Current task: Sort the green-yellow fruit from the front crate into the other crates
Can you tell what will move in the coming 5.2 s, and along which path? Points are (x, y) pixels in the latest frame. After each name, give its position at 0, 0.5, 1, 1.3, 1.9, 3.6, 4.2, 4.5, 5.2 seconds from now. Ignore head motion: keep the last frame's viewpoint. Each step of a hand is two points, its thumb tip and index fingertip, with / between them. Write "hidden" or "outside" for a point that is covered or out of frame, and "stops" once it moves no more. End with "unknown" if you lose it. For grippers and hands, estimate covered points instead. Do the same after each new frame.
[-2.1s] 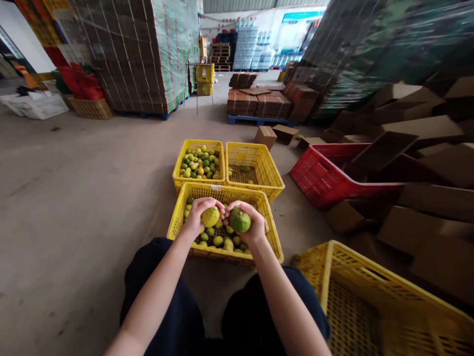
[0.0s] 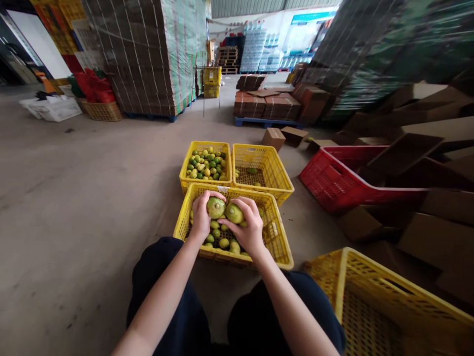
yellow oval citrus fruit: (235, 213) (239, 213) (240, 217) (246, 213) (244, 216) (223, 205) (223, 207) (220, 210) (217, 212)
green-yellow citrus fruit: (216, 208) (224, 212) (223, 212) (219, 209) (215, 209) (239, 212) (239, 214) (240, 219) (245, 216)
left hand: (208, 192)/(221, 201) (225, 204)/(221, 204) (220, 201)/(219, 204) (214, 197)/(223, 197) (213, 195)/(219, 198) (216, 194)/(221, 196) (228, 205)/(223, 201) (215, 197)/(221, 200) (216, 197)/(223, 202)
right hand: (220, 219)/(229, 201) (237, 201)/(235, 208) (237, 202)/(241, 209) (249, 200)/(247, 202) (244, 199)/(239, 202) (223, 216)/(236, 201) (238, 202)/(245, 205) (238, 202)/(238, 208) (248, 200)/(243, 206)

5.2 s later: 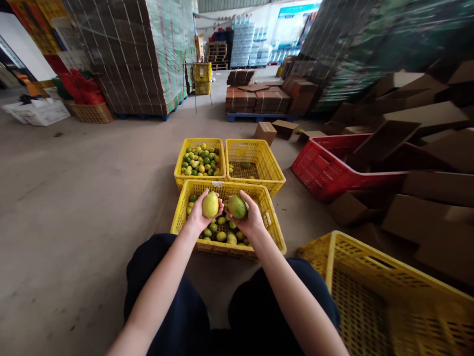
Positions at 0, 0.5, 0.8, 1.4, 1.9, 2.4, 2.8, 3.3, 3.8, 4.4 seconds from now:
yellow oval citrus fruit: (210, 205) (209, 203) (206, 201) (206, 206) (208, 194) (206, 196) (208, 198) (210, 196) (212, 196) (228, 229)
green-yellow citrus fruit: (237, 207) (237, 208) (238, 205) (244, 209) (235, 194) (238, 197) (234, 202) (236, 202) (237, 202) (264, 203)
left hand: (209, 190)/(216, 195) (208, 192)/(213, 191) (204, 189)/(214, 186) (205, 191)/(206, 196) (203, 186)/(209, 182) (202, 187)/(207, 181) (203, 190)/(205, 183) (206, 188)/(209, 179) (207, 187)/(210, 178) (229, 223)/(233, 225)
right hand: (239, 191)/(235, 197) (239, 196)/(234, 196) (241, 192)/(233, 191) (253, 195)/(241, 196) (241, 186)/(237, 184) (244, 186)/(240, 181) (241, 188)/(238, 185) (241, 190)/(238, 186) (243, 190)/(239, 182) (270, 196)/(265, 187)

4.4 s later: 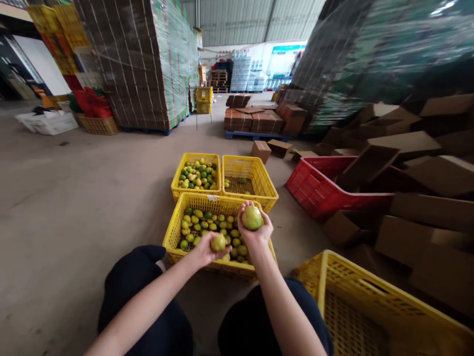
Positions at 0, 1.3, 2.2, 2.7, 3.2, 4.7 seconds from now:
green-yellow citrus fruit: (252, 218) (224, 252) (248, 180) stops
left hand: (218, 236)/(222, 238) (174, 241)/(175, 244) (186, 235)/(185, 238) unknown
right hand: (257, 211)/(253, 202) (225, 243)/(225, 242) (254, 205)/(251, 201) (262, 209)/(261, 206) (266, 206)/(266, 202) (245, 241)/(241, 239)

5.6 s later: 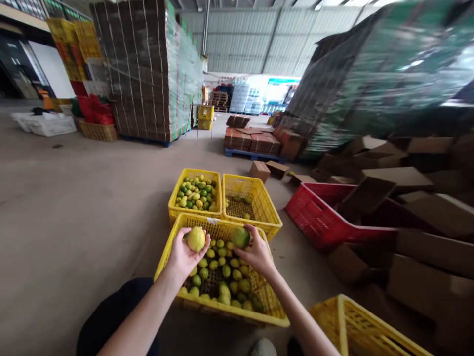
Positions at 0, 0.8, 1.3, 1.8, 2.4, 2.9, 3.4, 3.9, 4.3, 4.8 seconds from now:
round yellow citrus fruit: (196, 238) (218, 242) (215, 241) (206, 244) (203, 240) (203, 243) (205, 240) (207, 242) (205, 237) (206, 238)
large green-yellow citrus fruit: (240, 237) (245, 250) (242, 249) (237, 254) (227, 249) (233, 250) (236, 253) stops
left hand: (193, 228)/(199, 226) (220, 229)/(218, 229) (218, 227)/(215, 227) (208, 228)/(210, 231) (204, 224)/(207, 227) (198, 228)/(205, 229) (199, 228)/(207, 226) (202, 229)/(210, 229) (203, 224)/(206, 228) (204, 222)/(208, 226)
right hand: (236, 249)/(242, 227) (250, 237)/(245, 236) (244, 235)/(241, 234) (240, 235)/(234, 237) (227, 231)/(221, 234) (234, 233)/(233, 236) (236, 236)/(236, 239) (242, 241)/(240, 244) stops

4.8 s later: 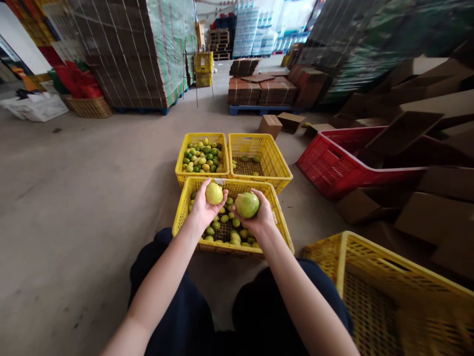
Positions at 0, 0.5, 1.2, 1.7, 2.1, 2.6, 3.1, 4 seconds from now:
large green-yellow citrus fruit: (247, 205) (244, 204) (240, 205) (242, 205) (245, 204) (238, 200) (237, 199) (236, 196)
left hand: (210, 179)/(215, 182) (204, 184)/(213, 181) (205, 180)/(216, 176) (201, 180)/(214, 178) (199, 180)/(209, 179) (209, 179)/(210, 180) (202, 184)/(213, 183) (201, 182)/(221, 186)
right hand: (250, 191)/(248, 193) (250, 195)/(244, 194) (243, 196)/(238, 195) (247, 198)/(242, 195) (248, 195)/(245, 193) (243, 190)/(239, 191) (245, 191)/(236, 190) (243, 187)/(226, 193)

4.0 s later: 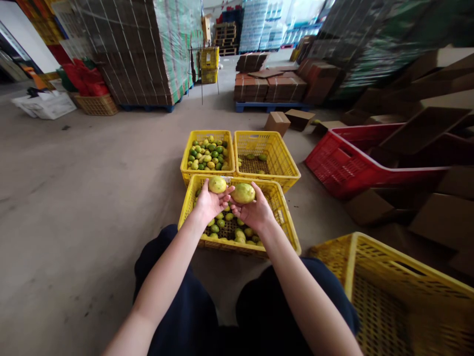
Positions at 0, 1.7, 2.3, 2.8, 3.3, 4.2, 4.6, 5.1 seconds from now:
round yellow citrus fruit: (217, 185) (218, 180) (226, 180) (224, 178) (228, 180) (228, 183) (222, 183) (224, 187)
large green-yellow citrus fruit: (244, 194) (244, 187) (248, 183) (246, 181) (249, 183) (248, 185) (243, 186) (244, 189)
left hand: (208, 180)/(228, 183) (226, 185)/(214, 171) (218, 183)/(217, 174) (216, 178)/(216, 175) (219, 178)/(220, 176) (222, 181)/(222, 179) (215, 177)/(218, 176) (230, 184)/(226, 183)
right hand: (250, 185)/(233, 191) (234, 194)/(252, 179) (253, 191)/(257, 177) (255, 186)/(254, 178) (255, 185)/(254, 181) (251, 184)/(250, 182) (251, 185)/(249, 184) (245, 186)/(242, 182)

